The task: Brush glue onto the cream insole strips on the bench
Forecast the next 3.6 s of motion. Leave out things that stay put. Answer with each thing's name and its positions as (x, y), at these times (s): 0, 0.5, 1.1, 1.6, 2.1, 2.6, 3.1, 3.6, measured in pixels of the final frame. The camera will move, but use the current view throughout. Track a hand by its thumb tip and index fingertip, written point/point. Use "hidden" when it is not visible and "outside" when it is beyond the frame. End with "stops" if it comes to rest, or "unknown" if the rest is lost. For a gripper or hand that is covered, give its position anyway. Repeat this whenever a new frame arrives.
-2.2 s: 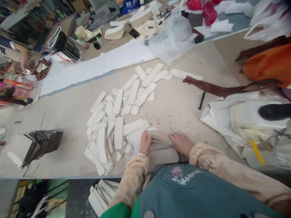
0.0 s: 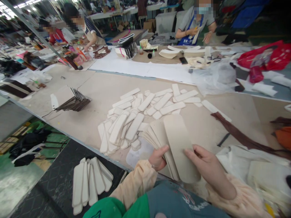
stack of beige insole boards: (173, 148) (172, 151) (162, 141) (163, 147) (170, 149) (165, 159) (160, 165) (158, 163)
left hand: (169, 148)/(173, 140) (172, 151)/(181, 144) (146, 129)/(150, 127) (154, 147)/(155, 141) (156, 148)/(157, 142) (150, 155)/(150, 148) (146, 162)/(144, 152) (146, 159)/(144, 150)
right hand: (185, 152)/(185, 156) (181, 152)/(180, 140) (172, 151)/(172, 146) (177, 154)/(172, 146) (185, 159)/(185, 149) (183, 164)/(182, 155) (177, 172)/(180, 163) (173, 180)/(181, 161)

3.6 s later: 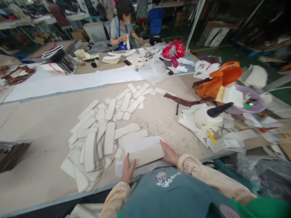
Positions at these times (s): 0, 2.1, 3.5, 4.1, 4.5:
right hand: (162, 159)/(160, 140) outside unknown

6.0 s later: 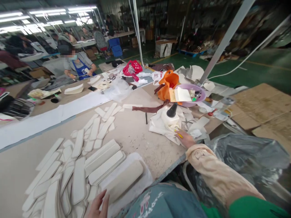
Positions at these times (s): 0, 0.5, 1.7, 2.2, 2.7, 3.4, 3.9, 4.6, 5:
yellow-handled glue brush: (180, 135) (184, 135) (186, 132) hidden hidden (111, 193) (114, 189) (146, 165) (120, 189)
right hand: (177, 135)/(175, 132) (181, 135)/(179, 134) (183, 134)/(180, 133) unknown

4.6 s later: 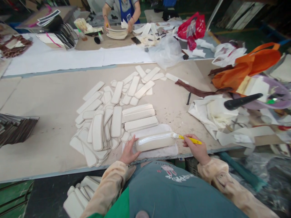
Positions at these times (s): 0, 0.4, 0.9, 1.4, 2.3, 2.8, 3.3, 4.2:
yellow-handled glue brush: (187, 139) (158, 144) (157, 146) (186, 144) (209, 141) (210, 147) (205, 143) (201, 132)
left hand: (139, 151)/(134, 135) (140, 152)/(134, 136) (139, 152)/(135, 136) (140, 151)/(136, 136) (129, 136)/(129, 129) (129, 128)/(129, 128) (129, 130)/(130, 128) (133, 124)/(135, 122)
right hand: (185, 137)/(185, 138) (159, 144)/(159, 143) (156, 146)/(156, 147) (185, 143)/(185, 143) (208, 142)/(205, 136) (209, 148)/(207, 143) (203, 146)/(201, 141) (195, 135)/(196, 131)

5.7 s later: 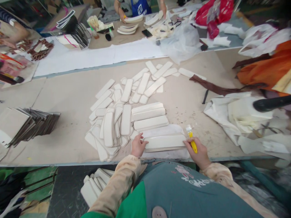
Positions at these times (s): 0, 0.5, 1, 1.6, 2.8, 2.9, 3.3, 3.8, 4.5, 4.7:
yellow-handled glue brush: (192, 140) (190, 139) (190, 138) (189, 139) (193, 139) (184, 142) (169, 142) (192, 138) (187, 138) (191, 140)
left hand: (146, 141)/(142, 134) (147, 140)/(143, 134) (147, 140)/(145, 137) (144, 141)/(142, 140) (146, 144)/(143, 139) (146, 144)/(143, 139) (147, 143)/(143, 139) (147, 145)/(144, 143) (142, 130)/(140, 127) (136, 129)/(134, 126)
right hand: (185, 143)/(188, 143) (186, 141)/(187, 142) (186, 140)/(187, 142) (184, 141)/(186, 142) (186, 144)/(186, 143) (181, 148)/(179, 146) (168, 152)/(168, 148) (186, 146)/(188, 143) (182, 148)/(187, 141) (183, 146)/(189, 141)

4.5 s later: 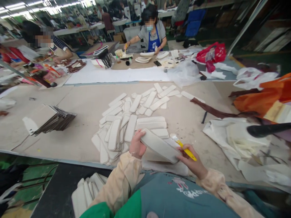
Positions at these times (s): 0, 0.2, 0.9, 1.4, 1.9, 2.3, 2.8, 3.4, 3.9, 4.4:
yellow-handled glue brush: (184, 148) (186, 149) (186, 149) (186, 148) (187, 147) (186, 148) (177, 147) (164, 145) (170, 149) (175, 153)
single cream insole strip: (160, 145) (160, 147) (160, 148) (160, 149) (159, 148) (160, 149) (155, 149) (109, 153) (90, 152) (91, 148)
left hand: (146, 133)/(144, 131) (140, 133)/(139, 131) (139, 136)/(139, 133) (139, 137)/(140, 134) (140, 138)/(141, 134) (139, 138)/(139, 135) (146, 147)/(144, 141) (100, 153)/(100, 148) (76, 148)/(77, 147) (102, 144)/(98, 140)
right hand: (178, 157)/(183, 151) (179, 154)/(185, 151) (178, 154)/(185, 150) (179, 155)/(185, 150) (181, 155)/(187, 150) (180, 157)/(186, 151) (171, 156)/(176, 149) (160, 153)/(163, 148) unknown

